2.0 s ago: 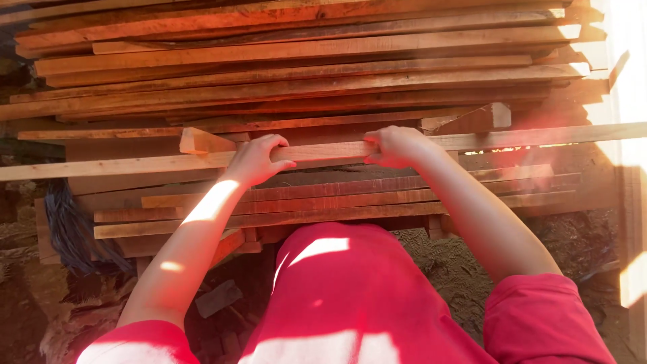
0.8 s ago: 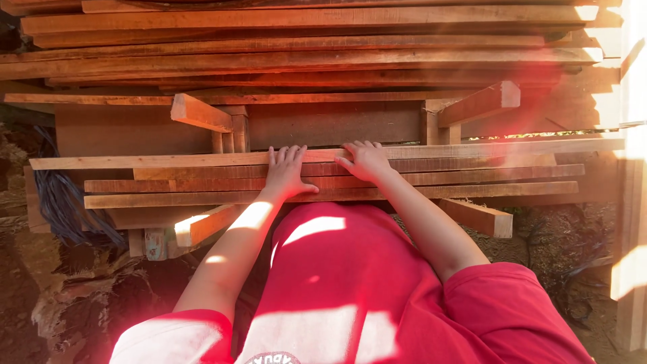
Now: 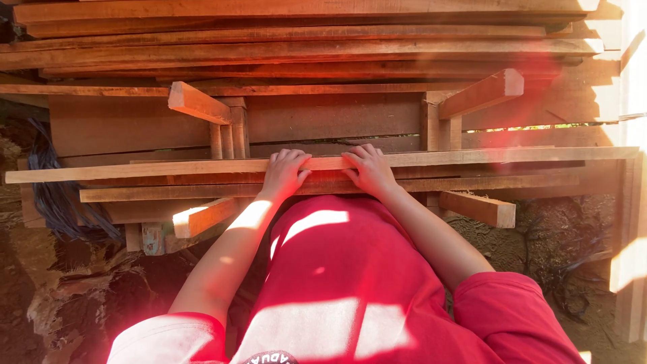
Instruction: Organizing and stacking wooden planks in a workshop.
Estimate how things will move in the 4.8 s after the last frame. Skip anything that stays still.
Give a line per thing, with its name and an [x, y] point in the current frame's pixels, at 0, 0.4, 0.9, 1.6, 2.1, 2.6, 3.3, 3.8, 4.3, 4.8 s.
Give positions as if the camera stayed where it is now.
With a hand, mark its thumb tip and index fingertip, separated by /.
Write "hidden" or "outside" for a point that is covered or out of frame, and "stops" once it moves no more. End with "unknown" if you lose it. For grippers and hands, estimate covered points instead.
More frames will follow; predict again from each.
long pale wooden plank: [323, 163] [323, 190] [325, 188] stops
left hand: [308, 173]/[309, 157] [309, 201]/[310, 184] [306, 198]/[310, 181] [313, 197]/[310, 182] [310, 197]/[309, 181] [310, 199]/[310, 183] [315, 169]/[303, 150] [306, 155]/[299, 154] outside outside
right hand: [346, 173]/[345, 156] [346, 198]/[346, 181] [349, 196]/[348, 179] [344, 194]/[350, 181] [346, 194]/[344, 178] [356, 195]/[354, 180] [351, 157]/[359, 144] [352, 153]/[360, 147] outside outside

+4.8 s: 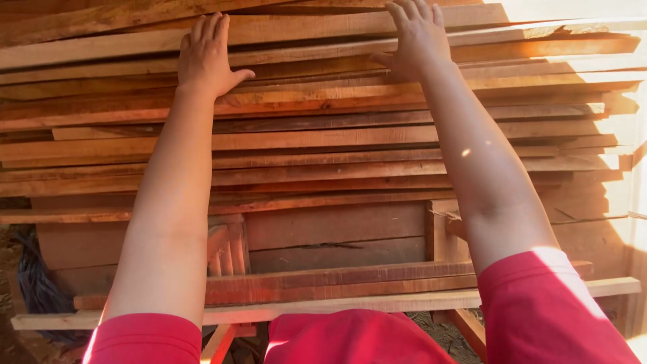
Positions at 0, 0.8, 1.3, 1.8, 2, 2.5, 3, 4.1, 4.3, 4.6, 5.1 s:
pale wooden plank with dark knot: [313, 27] [313, 46] [319, 47] [330, 79] [332, 117] [324, 150] [324, 243] [309, 260] [311, 253] [315, 251] [316, 275]
long pale pinkish wooden plank: [323, 51] [324, 64] [329, 62] [335, 98] [338, 132] [335, 155] [319, 156] stops
left hand: [248, 71]/[223, 14] [245, 72]/[234, 40] [246, 73]/[239, 48] [253, 104]/[246, 82] [268, 146]/[264, 126] [267, 172]/[266, 157] [283, 267]/[276, 234] [304, 265]/[304, 255] [305, 255]/[303, 247] [327, 286]/[301, 241] [325, 329]/[298, 282]
right hand: [373, 55]/[390, 0] [379, 56]/[388, 20] [382, 50]/[392, 24] [422, 87]/[425, 54] [420, 127]/[427, 99] [412, 161]/[419, 133] [371, 261]/[381, 222] [362, 268]/[364, 248] [356, 260]/[360, 239] [333, 252]/[339, 237] [327, 280]/[330, 263]

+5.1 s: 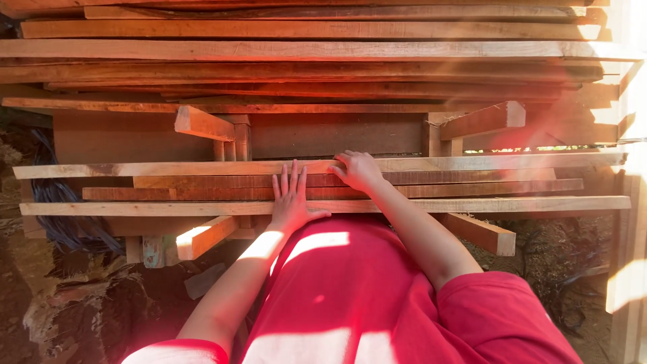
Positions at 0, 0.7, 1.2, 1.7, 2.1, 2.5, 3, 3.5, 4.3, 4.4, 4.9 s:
pale wooden plank with dark knot: [321, 167] [324, 183] [324, 198] stops
left hand: [329, 216]/[305, 167] [312, 199]/[312, 179] [309, 208]/[313, 191] [312, 207]/[312, 191] [320, 222]/[313, 194] stops
right hand: [332, 169]/[336, 159] [345, 202]/[347, 184] [356, 211]/[357, 195] [358, 205]/[357, 195] [355, 207]/[354, 196] [355, 207]/[356, 197] [351, 209]/[354, 198] [353, 206]/[355, 198] [331, 191]/[353, 189] stops

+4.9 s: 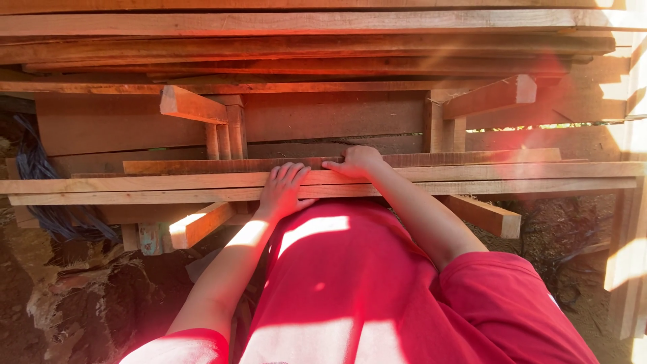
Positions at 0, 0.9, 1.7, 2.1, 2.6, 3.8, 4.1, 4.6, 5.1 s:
long pale pinkish wooden plank: [321, 21] [321, 21] [343, 12] [345, 79] [331, 122] [328, 149] [328, 150] [325, 163] [324, 163]
left hand: [312, 201]/[309, 168] [256, 47]/[243, 13] [277, 23]/outside [280, 92]/[276, 74] [285, 136]/[283, 113] [303, 149]/[301, 142] [304, 151]/[300, 144] [306, 171]/[302, 153] [311, 181]/[305, 157]
right hand: [324, 167]/[347, 166] [374, 36]/[387, 6] [393, 30]/outside [402, 97]/[418, 84] [377, 135]/[380, 113] [347, 146]/[351, 141] [344, 150]/[351, 143] [340, 171]/[345, 154] [338, 171]/[341, 155]

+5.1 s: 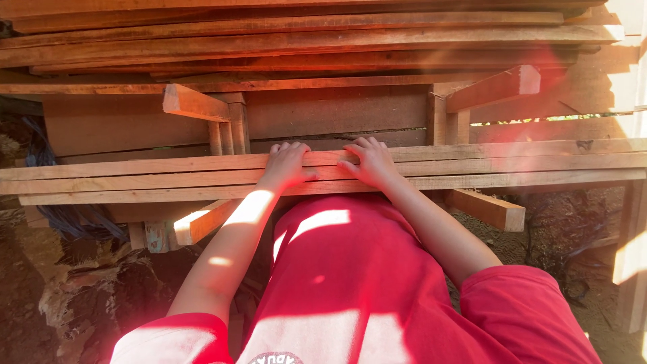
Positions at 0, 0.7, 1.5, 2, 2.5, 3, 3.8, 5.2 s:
left hand: [315, 176]/[308, 153] [314, 175]/[310, 156] [315, 178]/[308, 154] [317, 174]/[309, 152] [316, 174]/[310, 151] [315, 175]/[310, 150] [315, 175]/[310, 152] [309, 198]/[303, 144]
right hand: [341, 166]/[345, 149] [342, 169]/[349, 160] [338, 166]/[335, 150] [337, 164]/[337, 148] [339, 161]/[347, 153] [341, 163]/[348, 150] [337, 171]/[341, 147] [346, 196]/[338, 145]

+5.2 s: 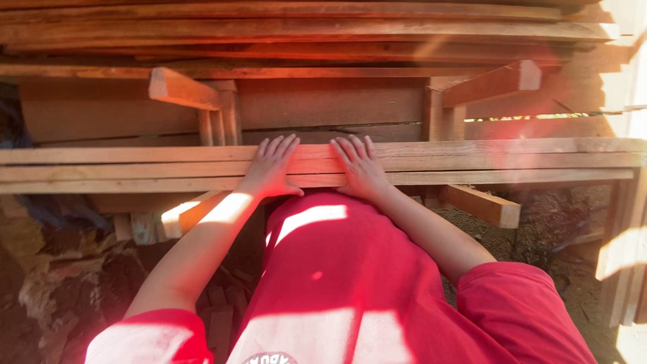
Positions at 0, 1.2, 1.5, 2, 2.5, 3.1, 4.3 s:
left hand: [304, 194]/[299, 138] [299, 190]/[300, 141] [299, 190]/[299, 140] [300, 189]/[301, 140] [300, 189]/[299, 139] [312, 161]/[298, 140] outside
right hand: [341, 192]/[335, 140] [339, 192]/[334, 140] [334, 192]/[333, 142] [338, 190]/[332, 141] [332, 174]/[336, 137] [332, 155]/[342, 142] unknown

